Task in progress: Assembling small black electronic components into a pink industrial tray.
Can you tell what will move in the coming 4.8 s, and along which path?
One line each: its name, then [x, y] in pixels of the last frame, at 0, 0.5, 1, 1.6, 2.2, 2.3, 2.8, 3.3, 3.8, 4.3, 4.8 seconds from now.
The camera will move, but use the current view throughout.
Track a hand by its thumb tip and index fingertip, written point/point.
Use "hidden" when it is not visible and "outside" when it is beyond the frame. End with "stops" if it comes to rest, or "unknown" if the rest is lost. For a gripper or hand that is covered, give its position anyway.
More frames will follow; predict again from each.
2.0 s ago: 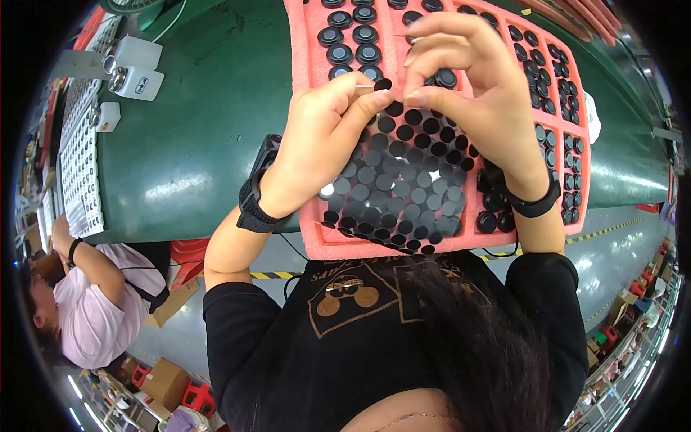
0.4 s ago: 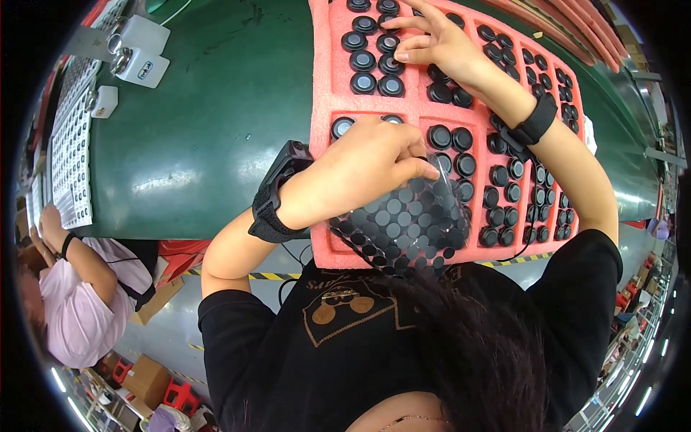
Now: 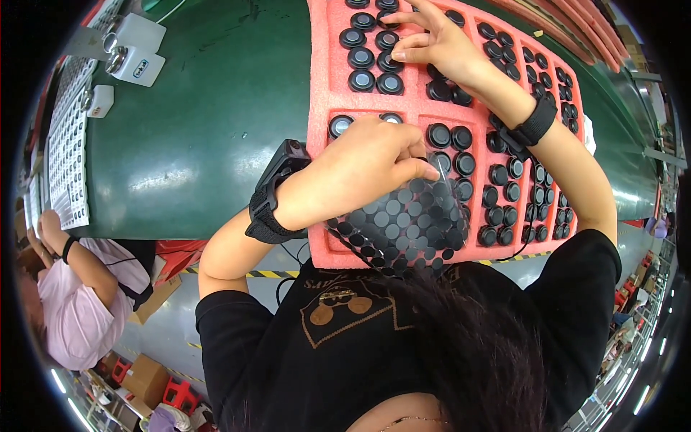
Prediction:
clear sheet of black round stickers: [404, 214] [402, 216] [400, 215] [401, 216] [399, 217] [397, 216] [400, 218] [400, 218] [398, 217] [399, 174] [400, 150]
left hand: [430, 173]/[414, 161] [431, 174]/[410, 164] [420, 167]/[409, 157] [429, 172]/[406, 164] [427, 172]/[406, 161] [427, 173]/[404, 162] [427, 176]/[404, 164] [427, 174]/[405, 164] [423, 173]/[402, 163] [399, 103]/[382, 98] [358, 61]/[357, 34]
right hand: [397, 58]/outside [395, 62]/outside [399, 55]/[387, 17] [395, 77]/[380, 37] [387, 68]/[371, 34] [395, 51]/[386, 31] [396, 34]/[393, 34] [398, 36]/[394, 33] [394, 42]/[391, 33] [421, 32]/outside [431, 85]/[419, 63]

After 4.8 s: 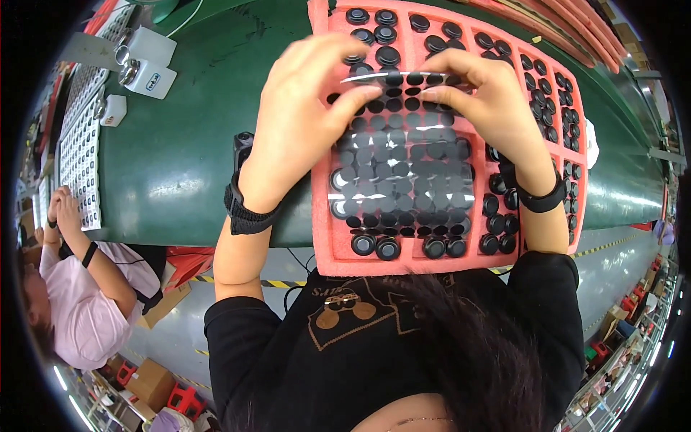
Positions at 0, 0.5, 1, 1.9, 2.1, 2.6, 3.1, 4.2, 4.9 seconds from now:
clear sheet of black round stickers: [402, 160] [401, 172] [396, 174] [401, 183] [407, 189] [408, 192] [386, 197] hidden [384, 214]
left hand: [359, 76]/[357, 51] [373, 100]/[368, 95] [366, 99]/[362, 101] [377, 110]/[372, 112] [385, 115]/[380, 114] [389, 117]/[389, 114] [376, 123]/[371, 122] unknown
right hand: [430, 96]/[418, 76] [428, 95]/[424, 80] [430, 100]/[428, 91] [422, 114]/[429, 77] [410, 112]/[398, 48] [412, 104]/[422, 36] [418, 98]/outside [374, 89]/[351, 18] [367, 78]/[343, 18]

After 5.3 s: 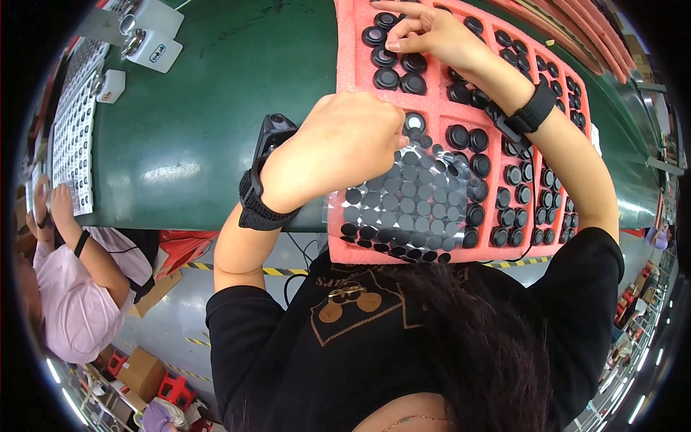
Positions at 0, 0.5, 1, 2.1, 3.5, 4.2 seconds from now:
clear sheet of black round stickers: [403, 200] [399, 197] [397, 198] [401, 200] [403, 125] [395, 130]
left hand: [398, 140]/[380, 138] [387, 139]/[378, 132] [391, 139]/[380, 134] [395, 141]/[378, 138] [363, 40]/[358, 40] [361, 37]/[355, 38]

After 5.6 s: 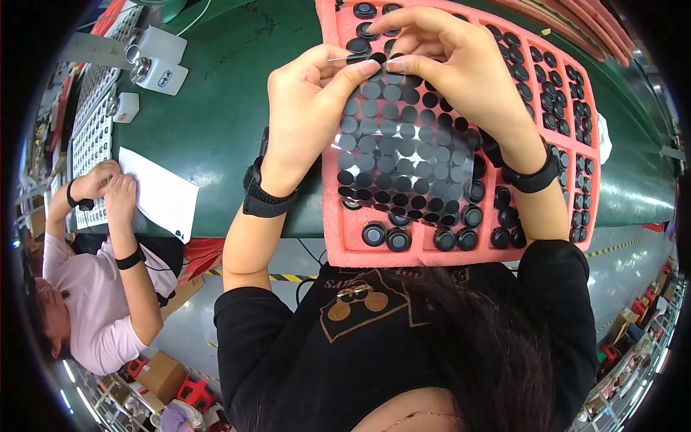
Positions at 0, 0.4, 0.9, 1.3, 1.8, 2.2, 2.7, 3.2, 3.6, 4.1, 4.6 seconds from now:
left hand: [368, 65]/[365, 61] [359, 52]/[362, 58] [368, 65]/[373, 75] [357, 57]/[364, 69] [371, 68]/[373, 79] stops
right hand: [393, 67]/[373, 27] [398, 57]/[380, 17] [384, 58]/outside [395, 57]/outside [376, 25]/outside [374, 25]/outside [373, 27]/outside [370, 25]/outside [397, 17]/outside [401, 20]/[385, 0] [399, 23]/[385, 2]

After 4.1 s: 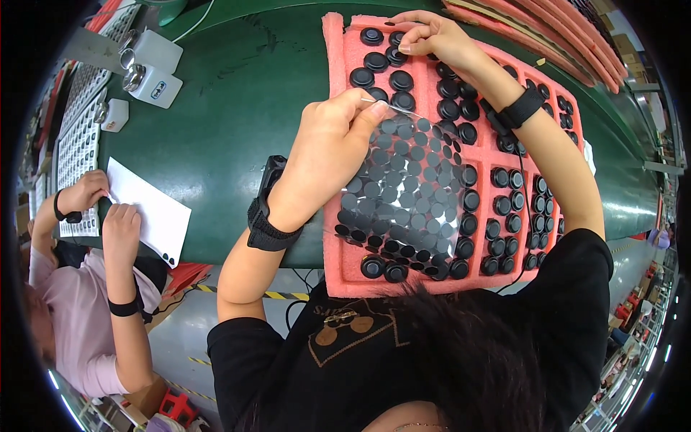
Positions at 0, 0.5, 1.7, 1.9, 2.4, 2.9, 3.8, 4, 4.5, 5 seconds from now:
clear sheet of black round stickers: [401, 188] [401, 189] [400, 189] [400, 190] [402, 185] [409, 185] [394, 179] stops
left hand: [379, 105]/[379, 114] [380, 105]/[380, 114] [379, 106]/[376, 113] [380, 106]/[377, 113] [381, 100]/[376, 110] [367, 88]/[375, 104] [366, 91]/[365, 84] [359, 91]/[357, 90] [360, 88]/[360, 92] [362, 95]/[357, 100]
right hand: [405, 47]/[390, 24] [402, 49]/[390, 26] [407, 32]/[404, 32] [405, 34]/[405, 33] [410, 26]/[407, 3] [386, 89]/[382, 81] [395, 95]/[373, 57] [389, 95]/[368, 54] [392, 90]/[376, 50] [390, 16]/outside

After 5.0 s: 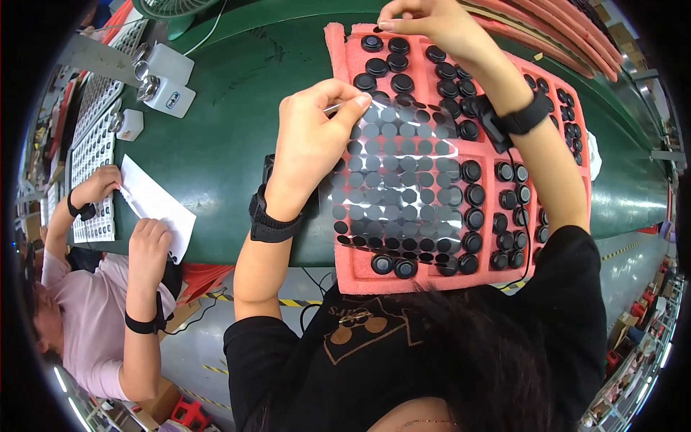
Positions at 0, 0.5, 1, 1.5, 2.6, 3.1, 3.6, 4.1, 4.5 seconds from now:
clear sheet of black round stickers: [394, 178] [394, 183] [394, 183] hidden [396, 185] [394, 189] [322, 109] [159, 92] hidden
black round sticker: [378, 29] [372, 44] [374, 43] [372, 47] hidden hidden hidden hidden hidden
black round sticker: hidden [362, 9] [364, 13] [362, 18] hidden hidden hidden [412, 158] [409, 158]
right hand: [383, 25]/outside [372, 39]/[362, 9] [373, 40]/[364, 13] [372, 44]/[362, 19] [369, 47]/[355, 7] [363, 44]/[355, 3] [437, 63]/[427, 57] [422, 152]/[417, 153] [413, 155]/[409, 154]

